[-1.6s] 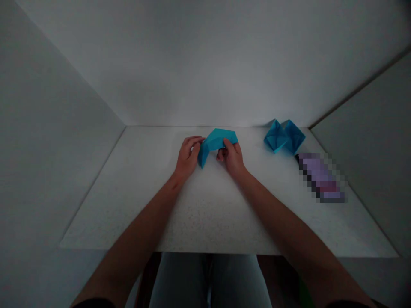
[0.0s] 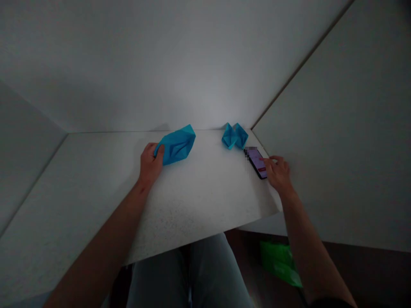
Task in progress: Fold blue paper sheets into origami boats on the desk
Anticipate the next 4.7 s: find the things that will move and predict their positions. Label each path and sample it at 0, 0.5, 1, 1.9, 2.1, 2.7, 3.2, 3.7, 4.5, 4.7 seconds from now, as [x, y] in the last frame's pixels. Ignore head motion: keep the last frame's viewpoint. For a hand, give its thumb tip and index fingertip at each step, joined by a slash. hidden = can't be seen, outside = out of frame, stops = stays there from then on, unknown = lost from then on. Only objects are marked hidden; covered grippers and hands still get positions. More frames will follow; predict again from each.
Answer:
blue origami paper: [177, 145] [175, 143] [179, 146] [184, 155] [178, 154] [178, 160] [182, 169] [184, 166] [182, 157] [168, 149]
left hand: [164, 145]/[164, 149] [162, 145]/[162, 147] [169, 150]/[168, 150] [175, 153]/[177, 143] [169, 147]/[171, 146] [167, 144]/[172, 146] [178, 153]/[180, 151] [174, 152]/[172, 151] [154, 140]/[154, 143] [138, 138]/[141, 141]
right hand: [264, 161]/[261, 161] [234, 148]/[231, 147] [188, 149]/[188, 141] [187, 144]/[189, 149] [191, 144]/[192, 151] [199, 137]/[200, 143] [183, 148]/[185, 147] [196, 136]/[199, 137] [217, 129]/[217, 128] [202, 137]/[209, 127]

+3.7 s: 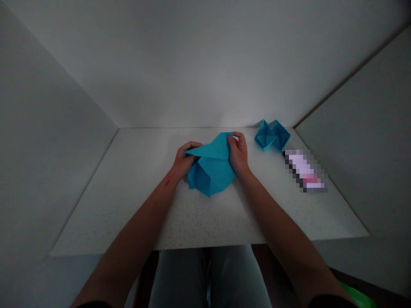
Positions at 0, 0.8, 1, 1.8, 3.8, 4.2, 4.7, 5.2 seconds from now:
blue origami paper: [212, 166] [211, 156] [196, 147] [156, 187] [126, 189] stops
blue origami paper: [264, 136] [264, 136] [264, 136] [264, 136] [234, 123] [217, 144] [222, 149] [222, 144]
left hand: [203, 150]/[201, 149] [184, 137]/[184, 140] [171, 134]/[173, 138] [144, 181]/[138, 162] [235, 146]/[235, 144] [216, 161]/[220, 161] [226, 170]/[225, 164] [222, 165]/[227, 163]
right hand: [227, 135]/[230, 136] [252, 127]/[251, 126] [233, 136]/[241, 125] [217, 147]/[218, 140] [234, 130]/[220, 137] [219, 142]/[223, 132] [221, 144]/[225, 130] [225, 139]/[225, 134]

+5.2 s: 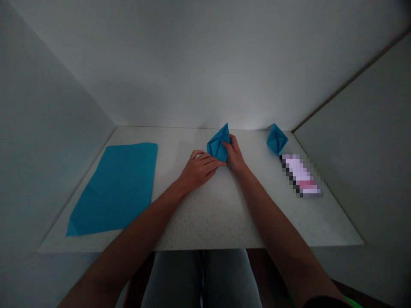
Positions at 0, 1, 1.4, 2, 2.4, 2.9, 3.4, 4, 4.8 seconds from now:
blue origami paper: [219, 145] [207, 161] [201, 153] [206, 148] [202, 148] [205, 148] [202, 149] [217, 158] [211, 150]
left hand: [218, 167]/[223, 165] [203, 148]/[202, 150] [185, 139]/[185, 145] [200, 145]/[195, 150] [190, 140]/[188, 146] [198, 143]/[189, 142] [193, 141]/[188, 148] [212, 156]/[205, 160] [196, 143]/[194, 146]
right hand: [222, 140]/[222, 135] [209, 152]/[208, 146] [211, 150]/[210, 147] [218, 147]/[220, 137] [211, 153]/[208, 145] [215, 148]/[214, 137] [215, 146]/[217, 139] [217, 143]/[218, 145] [240, 132]/[239, 143]

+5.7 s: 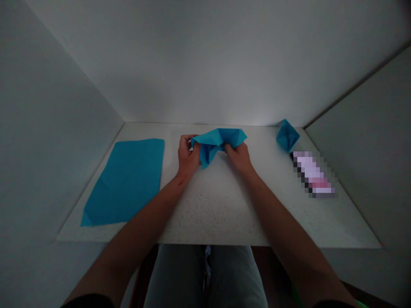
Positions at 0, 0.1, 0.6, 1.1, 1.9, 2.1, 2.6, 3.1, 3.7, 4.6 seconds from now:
blue origami paper: [215, 144] [215, 145] [219, 147] [220, 129] [162, 133] [128, 160] [128, 186] [137, 179] [130, 186] [128, 193]
left hand: [201, 136]/[195, 139] [196, 134]/[191, 138] [202, 136]/[199, 139] [198, 134]/[195, 138] [127, 156]/[118, 154] [116, 190]/[87, 187] [105, 210]/[88, 204] [133, 207]/[113, 192] [98, 211]/[79, 204] [90, 218]/[88, 211]
right hand: [225, 144]/[225, 147] [227, 144]/[227, 147] [232, 137]/[229, 139] [247, 127]/[238, 128] [247, 130]/[245, 132] [241, 133]/[241, 134] [238, 135]/[239, 136] stops

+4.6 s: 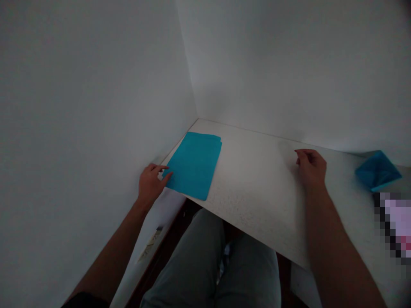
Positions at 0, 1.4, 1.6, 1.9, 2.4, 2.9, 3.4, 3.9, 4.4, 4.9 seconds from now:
blue origami paper: [378, 172] [387, 172] [386, 170] [303, 139] [287, 151] [272, 164] [273, 167] [277, 168] [277, 167] [279, 157]
left hand: [171, 170]/[170, 167] [382, 189]/[373, 186] [377, 174]/[371, 174] [295, 158]/[295, 158] [282, 171]/[286, 172] [273, 152]/[274, 148] [274, 153]/[269, 142] [278, 167]/[271, 154] [279, 170]/[273, 152] [271, 149]/[268, 146]
right hand: [296, 150]/[297, 152] [292, 149]/[290, 152] [291, 148]/[287, 152] [318, 146]/[297, 149] [289, 153]/[293, 146] [275, 157]/[273, 152] [279, 152]/[276, 156] [278, 155]/[282, 155] [279, 150]/[281, 154] [306, 144]/[299, 154]

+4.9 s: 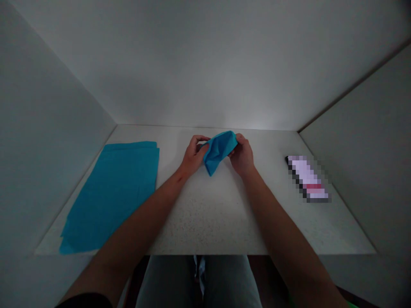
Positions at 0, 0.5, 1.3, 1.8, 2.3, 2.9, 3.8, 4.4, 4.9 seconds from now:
blue origami paper: [219, 151] [221, 153] [214, 157] [211, 156] [218, 148] [221, 140] [155, 153] [105, 204] [113, 195]
left hand: [209, 144]/[206, 141] [210, 146]/[209, 141] [207, 141]/[206, 144] [184, 131]/[186, 137] [186, 130]/[187, 138] [202, 136]/[200, 136] [110, 157]/[116, 158] [73, 271]/[58, 306] [150, 189]/[139, 170]
right hand: [236, 133]/[233, 143] [239, 132]/[238, 142] [226, 139]/[227, 143] [218, 146]/[220, 146] [238, 135]/[234, 129] [244, 131]/[240, 124] [229, 140]/[230, 142] stops

